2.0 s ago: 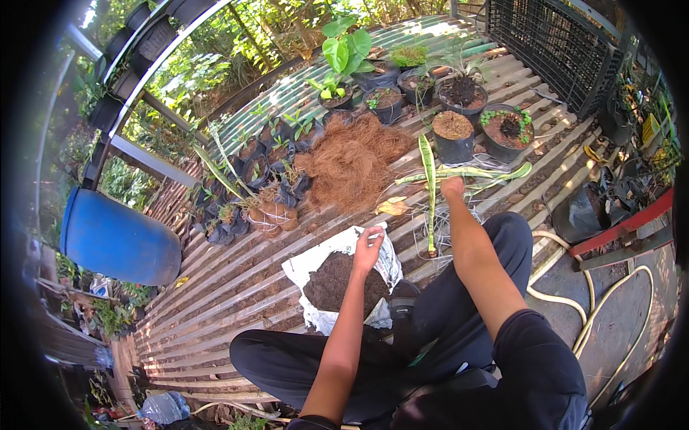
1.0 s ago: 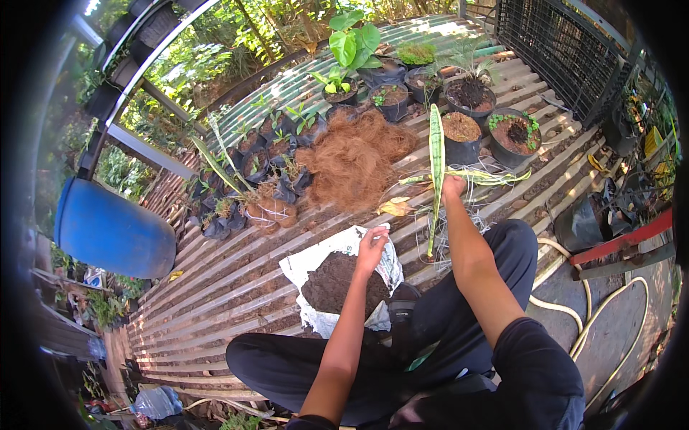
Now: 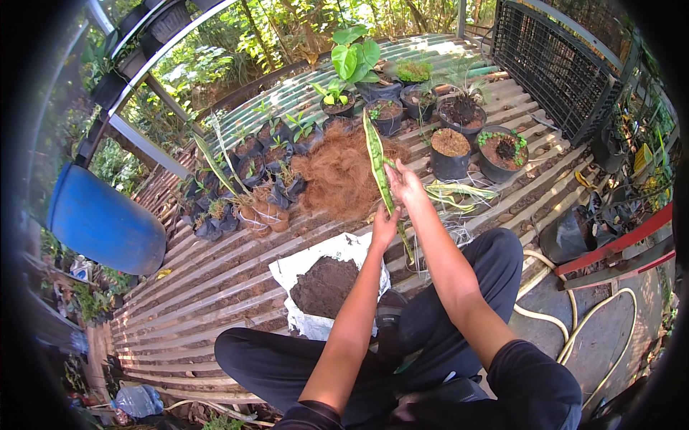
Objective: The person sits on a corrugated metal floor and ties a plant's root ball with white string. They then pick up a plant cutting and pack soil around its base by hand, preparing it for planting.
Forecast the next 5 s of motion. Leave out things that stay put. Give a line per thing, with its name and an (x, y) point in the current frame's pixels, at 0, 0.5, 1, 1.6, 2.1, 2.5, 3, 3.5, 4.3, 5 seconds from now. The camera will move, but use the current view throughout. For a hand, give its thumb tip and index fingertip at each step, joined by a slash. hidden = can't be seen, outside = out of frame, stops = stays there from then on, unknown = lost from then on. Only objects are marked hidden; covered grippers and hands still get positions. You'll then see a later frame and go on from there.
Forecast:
snake plant cutting with wavy pale leaf: (392, 167) (427, 116) (403, 120) (371, 169) (288, 148) (246, 188) (242, 212) (236, 228) (234, 234) (246, 218)
snake plant cutting with straight green leaf: (384, 188) (376, 194) (383, 199) (381, 214) stops
left hand: (399, 208)/(394, 203) (391, 210)/(382, 206) (392, 211)/(379, 203) (374, 208)/(375, 204) (331, 226)/(325, 209) (296, 264)/(285, 252) (288, 275)/(280, 267) (284, 287)/(275, 279) (282, 293)/(272, 285) (292, 285)/(281, 277)
right hand: (399, 159)/(395, 161) (420, 119)/(417, 116) (415, 151)/(401, 149) (377, 189)/(369, 187) (320, 211)/(309, 211) (295, 241)/(290, 237) (350, 248)/(349, 242) (341, 280)/(329, 257) (338, 262)/(333, 255) (336, 177)/(334, 169)

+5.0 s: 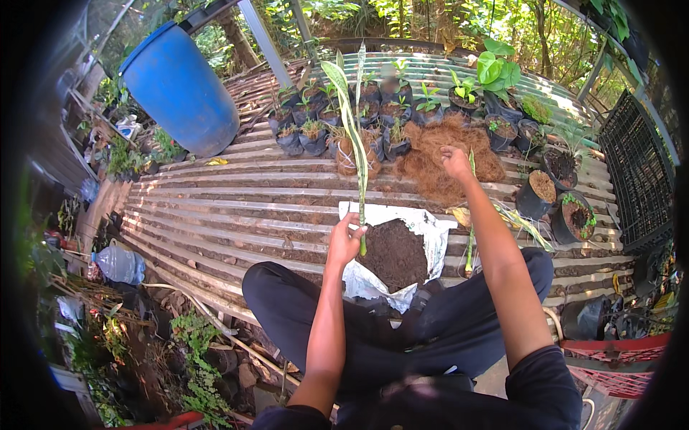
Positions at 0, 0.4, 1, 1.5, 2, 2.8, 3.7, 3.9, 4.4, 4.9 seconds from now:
snake plant cutting with wavy pale leaf: (356, 148) (374, 161) (388, 180) (385, 176) (392, 175) (396, 182) (385, 179) (385, 180) (390, 182) (400, 189)
left hand: (365, 229)/(358, 217) (368, 233)/(363, 221) (369, 242)/(367, 230) (370, 241)/(367, 229) (372, 242)/(370, 230) (373, 244)/(370, 234) (369, 240)/(367, 231) (369, 240)/(368, 230) (371, 242)/(370, 232) (373, 247)/(372, 234)
right hand: (444, 159)/(443, 151) (413, 224)/(410, 218) (402, 273)/(399, 270) (408, 244)/(409, 244) (439, 193)/(438, 189) (404, 263)/(407, 255) (440, 197)/(434, 193) (448, 192)/(445, 184) (418, 245)/(422, 242) (411, 252)/(416, 251)

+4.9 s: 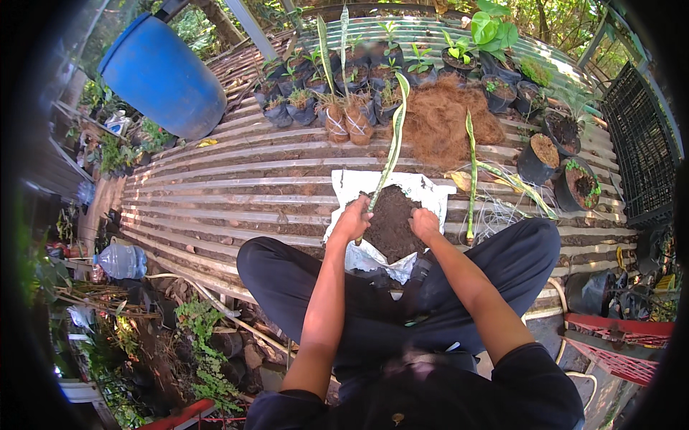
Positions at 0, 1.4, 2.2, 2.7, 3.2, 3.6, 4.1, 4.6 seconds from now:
snake plant cutting with wavy pale leaf: (394, 154) (395, 151) (384, 147) (351, 155) (354, 168) (356, 166) (346, 168) (344, 154)
left hand: (369, 216)/(367, 202) (367, 219)/(370, 203) (366, 211)/(364, 200) (356, 210)/(349, 204) (354, 219)/(346, 214) (356, 215)/(349, 211) (356, 222)/(347, 216) (353, 207)/(347, 203)
right hand: (410, 219)/(415, 218) (422, 198)/(422, 198) (442, 138)/(442, 133) (400, 202)/(399, 189) (392, 208)/(395, 200) (396, 198)/(397, 195) (383, 209)/(384, 202) (419, 178)/(415, 179)

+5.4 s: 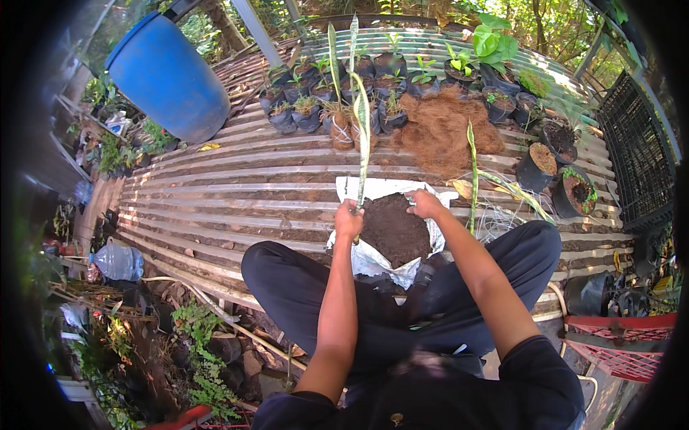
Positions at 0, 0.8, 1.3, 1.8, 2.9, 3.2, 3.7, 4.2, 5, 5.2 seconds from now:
snake plant cutting with wavy pale leaf: (364, 153) (369, 151) (371, 153) (368, 153) (371, 155) (373, 150) (375, 152) (387, 145) (396, 160) (395, 159)
left hand: (361, 210)/(354, 206) (362, 210)/(356, 206) (363, 209)/(357, 204) (362, 209)/(356, 204) (363, 211)/(357, 208) (364, 207)/(357, 203) (364, 208)/(358, 203) (372, 210)/(367, 205) (371, 215)/(368, 208) (372, 218)/(367, 211)
right hand: (409, 210)/(408, 197) (410, 204)/(409, 205) (411, 221)/(406, 216) (411, 222)/(409, 219) (410, 216)/(410, 217) (410, 206)/(411, 206) (405, 214)/(404, 207) (436, 171)/(431, 168) (421, 235)/(416, 223) (422, 245)/(416, 229)

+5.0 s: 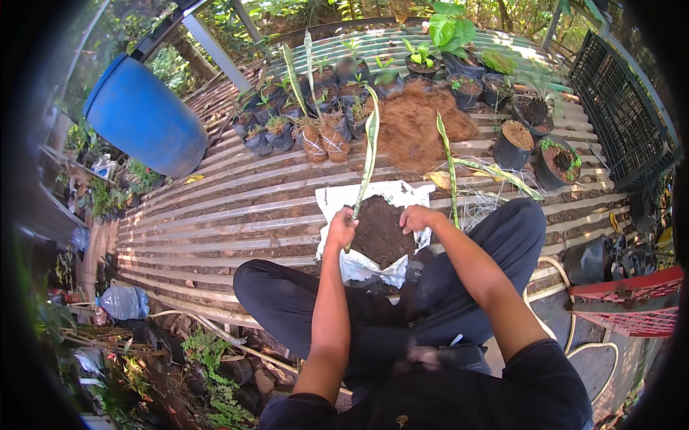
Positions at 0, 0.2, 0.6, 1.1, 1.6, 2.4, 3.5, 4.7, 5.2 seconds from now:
snake plant cutting with wavy pale leaf: (369, 163) (369, 163) (371, 164) (400, 174) (410, 181) (412, 184) (427, 204) (410, 193) (391, 172)
left hand: (354, 221)/(350, 215) (355, 224)/(350, 218) (356, 224)/(352, 218) (368, 230)/(368, 221) (382, 240)/(374, 226) (382, 238)/(372, 227) (391, 251)/(382, 243) (386, 245)/(382, 242) (376, 227)/(376, 230)
right hand: (406, 232)/(400, 222) (409, 242)/(401, 227) (403, 238)/(418, 241) (409, 231)/(415, 234) (420, 236)/(420, 240) (413, 263)/(421, 254) (416, 230)/(414, 237) (404, 241)/(409, 234) (401, 236)/(407, 230)

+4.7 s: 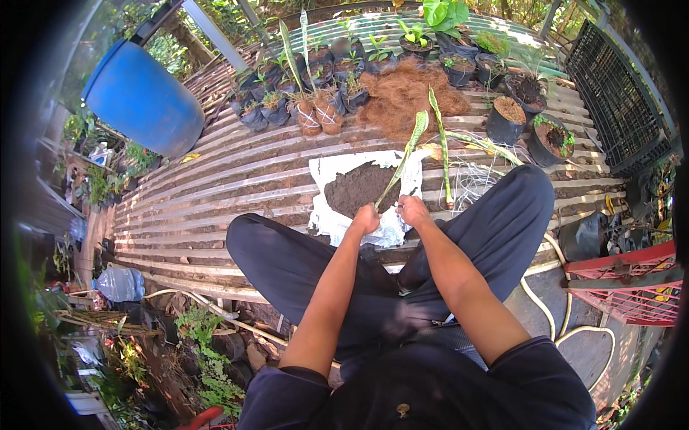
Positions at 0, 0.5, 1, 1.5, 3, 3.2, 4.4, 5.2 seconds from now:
snake plant cutting with wavy pale leaf: (403, 163) (383, 141) (375, 134) (369, 130) (337, 138) (339, 127) (288, 142) (287, 142)
left hand: (379, 215)/(374, 211) (368, 195)/(368, 198) (366, 189)/(366, 192) (365, 187)/(364, 189) (340, 177)/(346, 187) (335, 175)/(342, 183) (299, 185)/(316, 193) (298, 179)/(315, 188)
right hand: (397, 211)/(401, 205) (393, 205)/(399, 200) (383, 197)/(390, 193) (379, 188)/(386, 189) (382, 200)/(383, 196) (371, 218)/(370, 208) (366, 223)/(361, 218) (369, 199)/(370, 197)

